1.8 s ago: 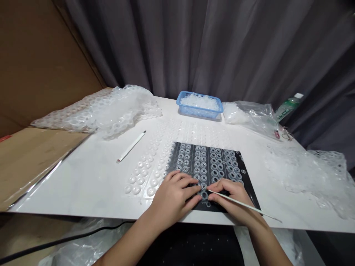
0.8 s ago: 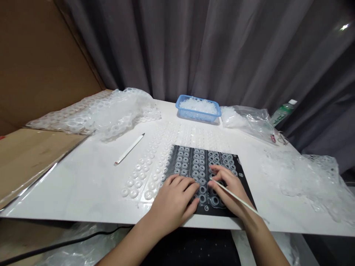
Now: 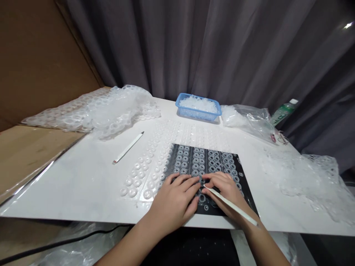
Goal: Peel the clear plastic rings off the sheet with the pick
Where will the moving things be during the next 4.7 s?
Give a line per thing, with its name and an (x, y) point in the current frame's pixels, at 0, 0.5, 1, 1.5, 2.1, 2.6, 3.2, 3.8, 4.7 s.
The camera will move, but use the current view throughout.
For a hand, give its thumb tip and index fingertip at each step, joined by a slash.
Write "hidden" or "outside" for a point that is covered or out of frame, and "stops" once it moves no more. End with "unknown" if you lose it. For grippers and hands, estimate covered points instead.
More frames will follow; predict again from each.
white pick tool: (229, 204) (231, 187) (231, 188) (230, 192) (229, 185) (226, 178) (225, 162) (220, 170) (241, 155)
left hand: (198, 196)/(204, 186) (197, 197)/(201, 187) (198, 196)/(201, 187) (197, 196)/(199, 189) (197, 196)/(200, 188) (197, 196)/(199, 189) (197, 157)/(201, 136) (197, 165)/(199, 142) (203, 169)/(202, 144)
right hand: (203, 189)/(206, 192) (207, 178)/(209, 180) (205, 180)/(208, 181) (214, 168)/(214, 172) (205, 174)/(208, 175) (209, 164)/(210, 169) (205, 164)/(209, 166) (204, 159)/(203, 163) (227, 140)/(225, 141)

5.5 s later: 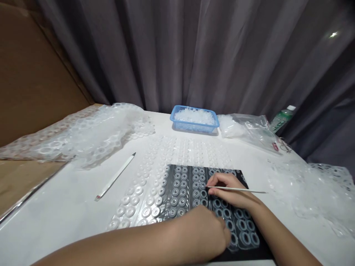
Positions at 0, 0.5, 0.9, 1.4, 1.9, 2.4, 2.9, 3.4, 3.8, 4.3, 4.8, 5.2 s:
white pick tool: (234, 189) (233, 192) (233, 204) (238, 180) (232, 176) (231, 181) (237, 174) (228, 172) (226, 178) (245, 149) (227, 157) (225, 158)
left hand: (222, 246)/(220, 237) (229, 259)/(218, 202) (222, 263)/(219, 202) (230, 265)/(221, 205) (221, 222)/(203, 183) (219, 224)/(206, 185) (219, 224)/(205, 187) (220, 225)/(206, 188) (220, 227)/(206, 187) (217, 235)/(204, 191) (201, 185)/(196, 163) (201, 187)/(204, 171)
right hand: (210, 191)/(213, 190) (208, 191)/(211, 192) (209, 191)/(208, 197) (214, 174)/(216, 176) (208, 179)/(211, 179) (207, 181)/(209, 182) (214, 165)/(218, 167) (206, 173)/(208, 174) (209, 167)/(208, 170) (229, 139)/(229, 142) (207, 158)/(210, 160) (206, 162)/(210, 162)

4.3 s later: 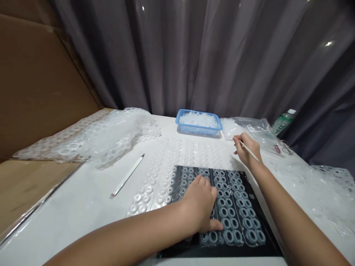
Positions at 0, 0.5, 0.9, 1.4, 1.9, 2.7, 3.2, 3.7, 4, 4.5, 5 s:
white pick tool: (248, 150) (231, 157) (229, 158) (228, 161) (228, 162) (232, 162) (231, 164) (236, 157) (228, 158) (227, 159) (233, 154)
left hand: (224, 229)/(210, 189) (207, 184)/(201, 164) (207, 186)/(209, 171) (207, 184)/(209, 171) (207, 184)/(210, 171) (207, 185)/(209, 172) (208, 185)/(210, 173) (209, 186)/(208, 175) (207, 185)/(205, 165) stops
right hand: (233, 140)/(232, 143) (211, 159)/(215, 160) (211, 162)/(214, 163) (211, 165)/(213, 166) (210, 166)/(212, 167) (213, 167)/(216, 167) (212, 167)/(214, 168) (221, 149)/(221, 151) (210, 160)/(211, 162) (209, 161)/(210, 163) (216, 149)/(218, 151)

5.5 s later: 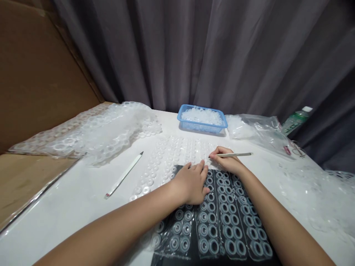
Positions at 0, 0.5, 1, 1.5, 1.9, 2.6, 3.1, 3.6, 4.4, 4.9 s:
white pick tool: (231, 155) (231, 155) (229, 159) (223, 150) (228, 142) (228, 145) (229, 150) (226, 150) (223, 155) (225, 149)
left hand: (210, 189)/(207, 165) (210, 190)/(209, 167) (210, 190)/(209, 167) (210, 191)/(208, 168) (207, 187)/(206, 164) (203, 142)/(203, 139) (206, 147)/(206, 141) (206, 148)/(205, 140) (203, 155)/(207, 139) (203, 148)/(206, 139)
right hand: (211, 155)/(213, 158) (212, 155)/(213, 158) (213, 154)/(213, 156) (218, 142)/(220, 146) (217, 144)/(222, 147) (213, 141)/(215, 146) (213, 143)/(213, 150) (210, 152)/(211, 153) (214, 144)/(212, 147) (209, 149)/(211, 152)

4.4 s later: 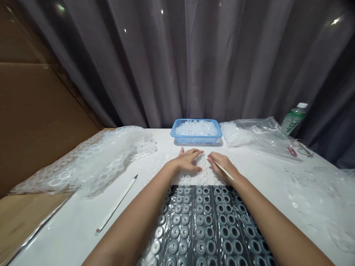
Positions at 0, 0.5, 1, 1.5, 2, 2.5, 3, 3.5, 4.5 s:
white pick tool: (221, 168) (222, 162) (222, 163) (223, 163) (221, 165) (229, 158) (221, 153) (219, 156) (222, 156)
left hand: (201, 170)/(204, 152) (201, 163)/(203, 152) stops
right hand: (210, 158)/(209, 162) (205, 164)/(208, 167) (206, 165)/(208, 167) (206, 164)/(208, 167) (205, 166)/(207, 168) (213, 153)/(217, 157) (204, 157)/(209, 160) (206, 154)/(207, 158) (207, 159)/(209, 161)

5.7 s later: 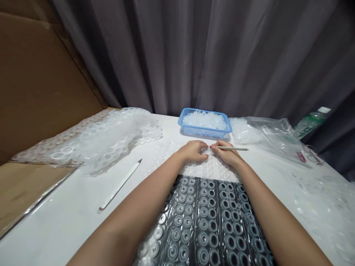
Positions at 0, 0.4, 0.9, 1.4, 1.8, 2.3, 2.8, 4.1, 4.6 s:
white pick tool: (229, 148) (226, 149) (228, 147) (222, 145) (218, 149) (225, 150) (225, 149) (225, 156) (231, 156)
left hand: (208, 156)/(210, 148) (207, 157)/(210, 149) (205, 153)/(206, 145) (202, 147)/(202, 152) (201, 148)/(201, 151) (200, 153)/(204, 148) (201, 153)/(205, 146) (200, 157)/(207, 141) (200, 158)/(208, 141)
right hand: (212, 147)/(213, 151) (211, 149)/(211, 151) (213, 142)/(216, 145) (206, 144)/(209, 150) (205, 147)/(207, 150) (208, 150)/(211, 153) (208, 151)/(210, 153) (207, 156)/(210, 160) (218, 146)/(217, 149)

